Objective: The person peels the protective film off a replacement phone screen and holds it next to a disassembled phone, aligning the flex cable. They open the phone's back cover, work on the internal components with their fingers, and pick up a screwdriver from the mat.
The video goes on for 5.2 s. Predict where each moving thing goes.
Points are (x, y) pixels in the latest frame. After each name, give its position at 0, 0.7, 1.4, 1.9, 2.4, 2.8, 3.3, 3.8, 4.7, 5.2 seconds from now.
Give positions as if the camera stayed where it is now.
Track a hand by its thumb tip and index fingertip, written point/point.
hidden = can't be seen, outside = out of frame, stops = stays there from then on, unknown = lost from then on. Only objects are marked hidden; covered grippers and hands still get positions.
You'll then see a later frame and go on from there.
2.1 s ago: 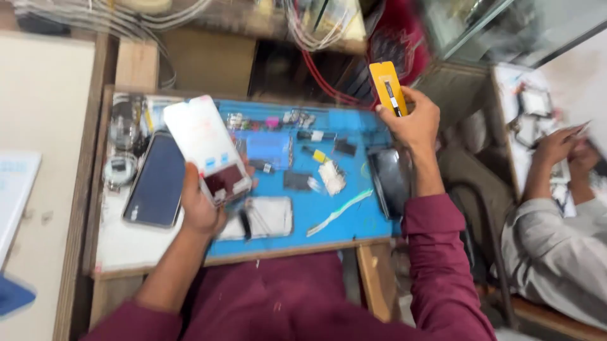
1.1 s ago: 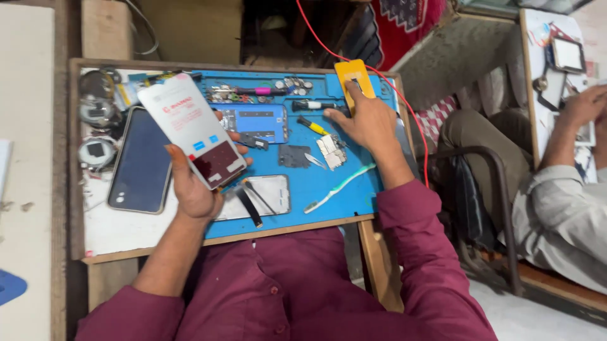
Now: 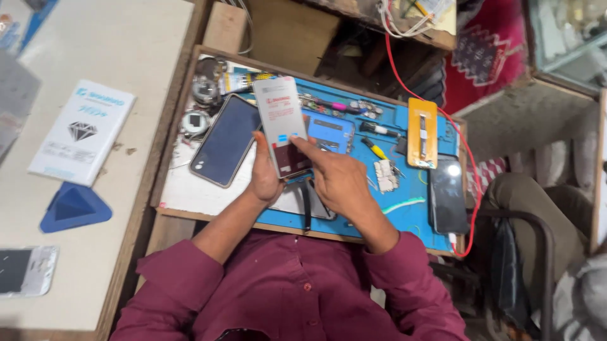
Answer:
replacement phone screen with flex cable: (283, 127) (284, 126) (279, 125) (279, 125) (279, 125) (283, 124) (282, 123) (292, 127) (284, 108) (265, 106)
left hand: (250, 132)/(301, 119) (253, 133)/(304, 122) (251, 133)/(302, 122) (251, 132)/(303, 120) (248, 130)/(303, 117) (250, 126)/(303, 122) (247, 129)/(303, 125) (262, 124)/(310, 129) (242, 109)/(308, 106) (234, 121)/(291, 97)
right hand: (311, 160)/(292, 137) (427, 109)/(433, 95) (422, 109)/(430, 101) (423, 108)/(430, 102) (429, 105)/(431, 100) (314, 121)/(304, 108) (306, 122)/(294, 110) (320, 117)/(321, 99) (335, 113)/(339, 90) (297, 175)/(327, 126)

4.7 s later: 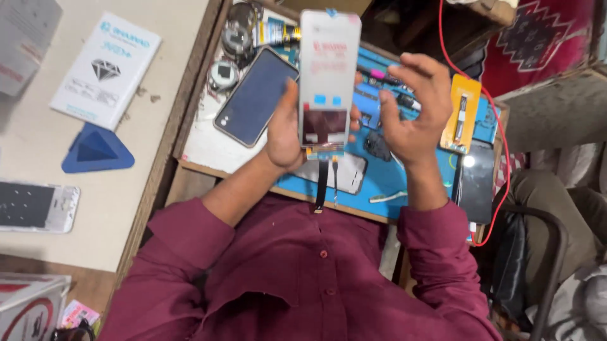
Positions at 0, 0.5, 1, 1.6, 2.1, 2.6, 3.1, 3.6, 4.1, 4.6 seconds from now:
replacement phone screen with flex cable: (327, 80) (308, 76) (338, 103) (350, 134) (356, 137) (375, 137) (460, 145) (462, 149) (445, 153) (444, 138)
phone mid-frame with battery: (332, 170) (332, 170) (332, 170) (332, 170) (332, 170) (332, 170) (332, 170) (334, 144) (345, 141) (351, 128)
left hand: (284, 76)/(352, 81) (275, 89)/(335, 68) (317, 121)/(355, 94) (363, 154)/(366, 144) (365, 155)/(370, 145) (371, 161)/(380, 133) (304, 187)/(320, 141) (305, 168)/(336, 110) (331, 174)/(340, 93) (331, 118)/(353, 83)
right hand: (381, 91)/(391, 67) (330, 152)/(370, 105) (351, 148)/(367, 117) (392, 173)/(361, 152) (399, 162)/(351, 153) (418, 166)/(368, 158) (487, 186)/(441, 167) (488, 193)/(450, 168) (469, 196)/(428, 165) (464, 196)/(430, 160)

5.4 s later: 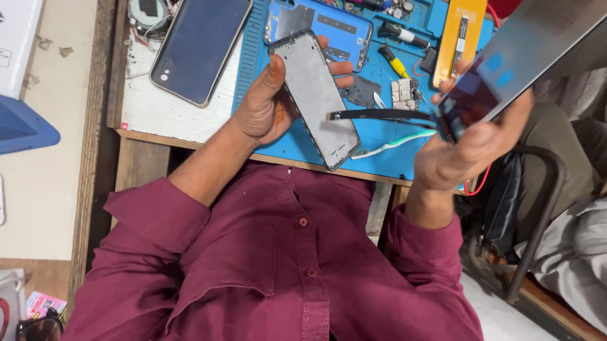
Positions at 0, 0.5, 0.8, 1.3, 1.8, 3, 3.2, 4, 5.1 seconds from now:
replacement phone screen with flex cable: (522, 57) (461, 108) (453, 113) (444, 115) (437, 113) (524, 88) (521, 87) (471, 111) (482, 85)
phone mid-frame with battery: (314, 99) (290, 80) (294, 76) (301, 80) (303, 77) (308, 88) (309, 89) (304, 81) (310, 90)
left hand: (271, 60)/(327, 41) (239, 55)/(298, 18) (243, 56)/(301, 17) (269, 69)/(311, 18) (271, 69)/(318, 8) (282, 76)/(310, 34) (283, 75)/(317, 28) (270, 68)/(311, 15) (289, 88)/(317, 28)
right hand: (486, 130)/(498, 69) (411, 186)/(443, 130) (408, 188)/(442, 132) (402, 189)/(442, 135) (398, 187)/(433, 135) (460, 165)/(493, 110) (441, 165)/(487, 111) (418, 185)/(452, 132) (424, 166)/(459, 113)

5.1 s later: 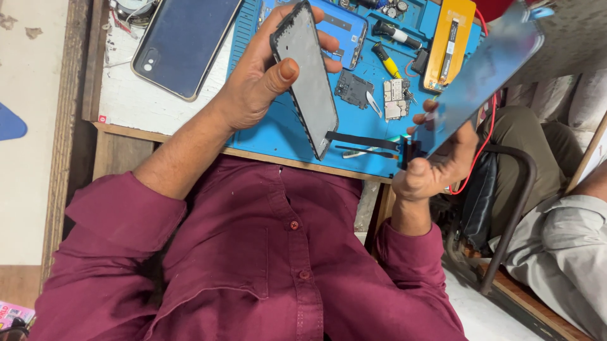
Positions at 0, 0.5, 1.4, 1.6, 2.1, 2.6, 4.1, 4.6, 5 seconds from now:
replacement phone screen with flex cable: (474, 83) (443, 88) (383, 91) (382, 91) (359, 94) (329, 89) (317, 94) (310, 94) (315, 96)
phone mid-frame with battery: (305, 80) (306, 81) (316, 84) (320, 85) (326, 86) (322, 91) (312, 98) hidden hidden
left hand: (284, 77)/(312, 16) (285, 79)/(314, 21) (309, 108)/(325, 16) (315, 118)/(327, 22) (319, 121)/(330, 33) (318, 120)/(333, 31) (263, 46)/(321, 35) (316, 93)/(330, 25) (320, 100)/(340, 28)
right hand: (416, 163)/(449, 110) (385, 164)/(425, 110) (342, 164)/(380, 113) (336, 163)/(379, 112) (327, 165)/(362, 113) (323, 160)/(352, 112) (325, 144)/(333, 108) (318, 144)/(317, 117) (317, 143)/(322, 122)

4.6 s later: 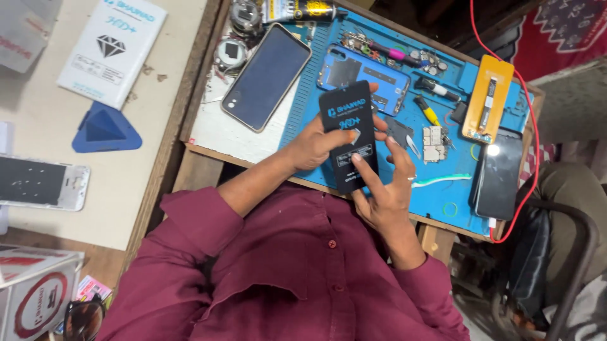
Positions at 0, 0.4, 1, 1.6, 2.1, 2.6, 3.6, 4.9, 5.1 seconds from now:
phone mid-frame with battery: hidden hidden hidden (400, 106) (359, 109) (362, 115) (352, 115) (345, 109) (346, 108)
left hand: (356, 135)/(372, 82) (358, 141)/(380, 85) (349, 121)/(363, 85) (359, 105)/(363, 77) (322, 88)/(393, 88) (319, 85)/(389, 103) (311, 87)/(376, 99) (314, 87)/(369, 98) (315, 89)/(370, 98)
right hand: (354, 180)/(355, 156) (353, 180)/(359, 160) (372, 177)/(377, 164) (415, 159)/(418, 139) (378, 163)/(376, 149) (389, 156)/(393, 142) (379, 167)/(379, 159) (362, 167)/(375, 154) (365, 164)/(374, 155)

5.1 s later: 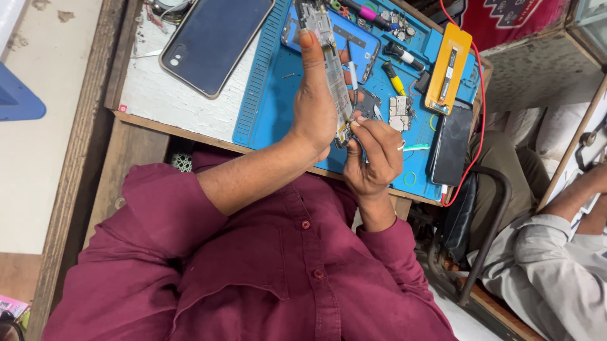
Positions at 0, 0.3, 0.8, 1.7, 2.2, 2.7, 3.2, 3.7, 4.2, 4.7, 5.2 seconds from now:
phone mid-frame with battery: (327, 71) (329, 69) (337, 85) (314, 88) (325, 96) (343, 111) (338, 112) stops
phone motherboard with metal shields: (400, 113) (400, 113) (400, 113) (398, 116) (401, 118) (388, 75) (365, 76) (363, 80) stops
left hand: (298, 45)/(349, 60) (296, 49)/(351, 56) (292, 65)/(367, 70) (280, 49)/(347, 88) (297, 51)/(357, 92) (332, 58)/(374, 116) (325, 59)/(371, 119) (325, 62)/(369, 120) (327, 63)/(368, 118) stops
right hand: (345, 134)/(354, 124) (336, 137)/(351, 122) (346, 125)/(354, 116) (398, 129)/(414, 113) (410, 132)/(410, 116) (413, 73)/(426, 55) (378, 66)/(379, 48) (375, 66)/(370, 52) (379, 63)/(375, 51) (375, 65)/(371, 52) (369, 67)/(373, 50)

